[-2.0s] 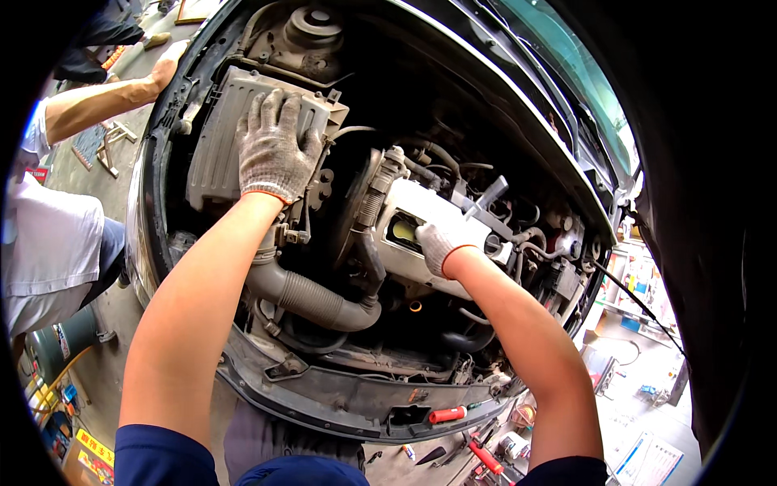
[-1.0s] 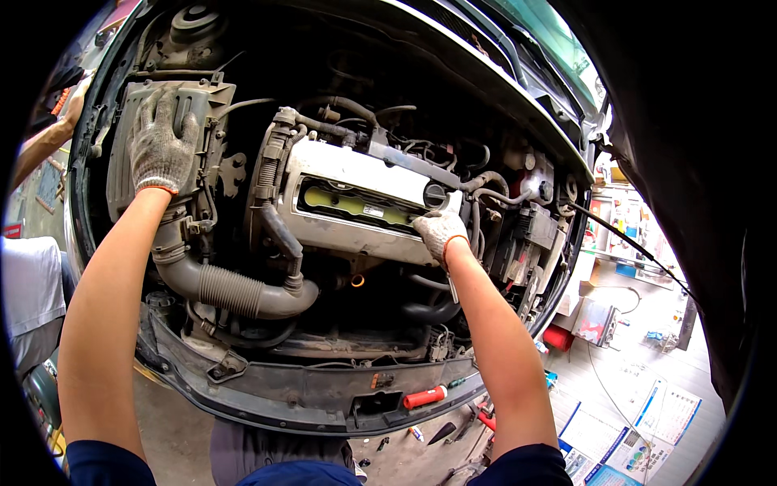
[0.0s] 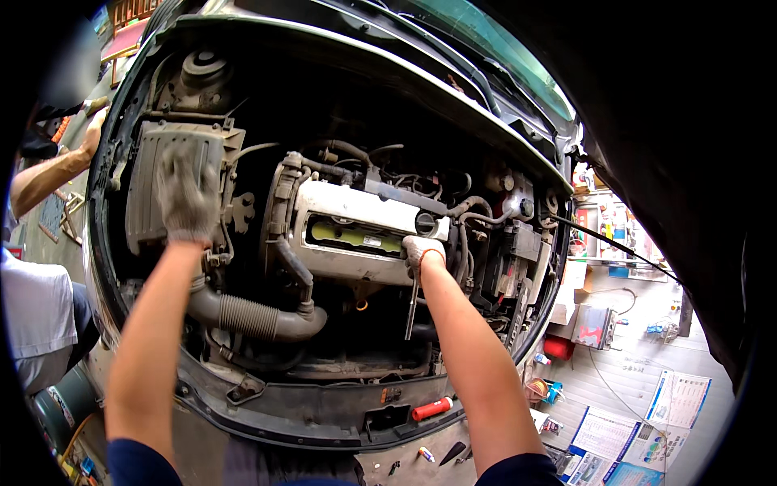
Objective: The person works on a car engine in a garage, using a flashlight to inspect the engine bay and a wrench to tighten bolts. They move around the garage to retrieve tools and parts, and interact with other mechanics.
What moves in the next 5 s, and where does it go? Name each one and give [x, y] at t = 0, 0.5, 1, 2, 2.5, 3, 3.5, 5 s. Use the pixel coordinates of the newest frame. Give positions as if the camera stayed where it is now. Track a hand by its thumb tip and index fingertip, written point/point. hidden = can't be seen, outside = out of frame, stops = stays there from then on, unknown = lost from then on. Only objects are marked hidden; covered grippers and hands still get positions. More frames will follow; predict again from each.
metal ratchet wrench: [413, 299] [415, 299] [466, 251] [428, 302] [467, 250] [391, 416] [350, 469] [321, 410]
left hand: [204, 164]/[197, 139] [426, 305]/[426, 318] [391, 278]/[383, 268] [214, 169]/[196, 137] [213, 170]/[194, 138] [214, 166]/[191, 135] [315, 445]/[321, 433] [199, 182]/[180, 154]
right hand: [404, 243]/[405, 249] [402, 246]/[405, 253] [411, 259]/[415, 251] [408, 248]/[406, 249] [413, 250]/[413, 242] [359, 393]/[345, 376] [329, 453]/[308, 442] [357, 223]/[363, 228]

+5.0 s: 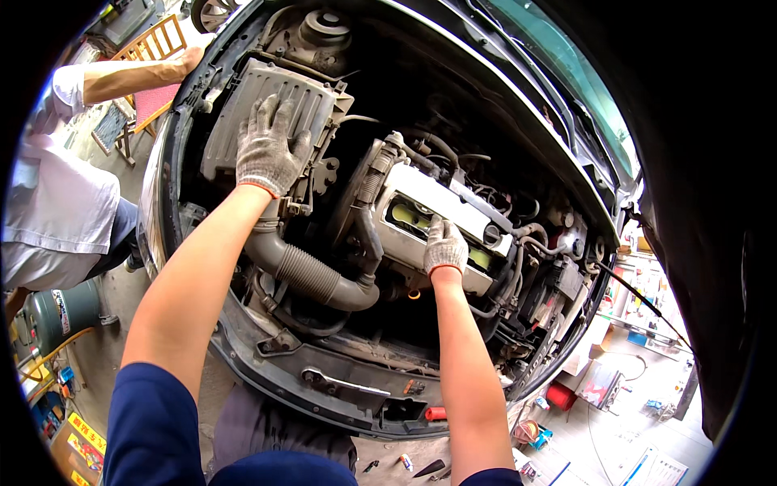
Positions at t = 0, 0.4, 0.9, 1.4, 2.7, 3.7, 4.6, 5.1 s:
right hand: [436, 216]/[438, 223] [421, 210]/[430, 221] [419, 217]/[428, 218] [420, 226]/[427, 228] [427, 233]/[430, 231] [418, 214]/[418, 220] [420, 228]/[424, 221] [427, 228]/[428, 225]

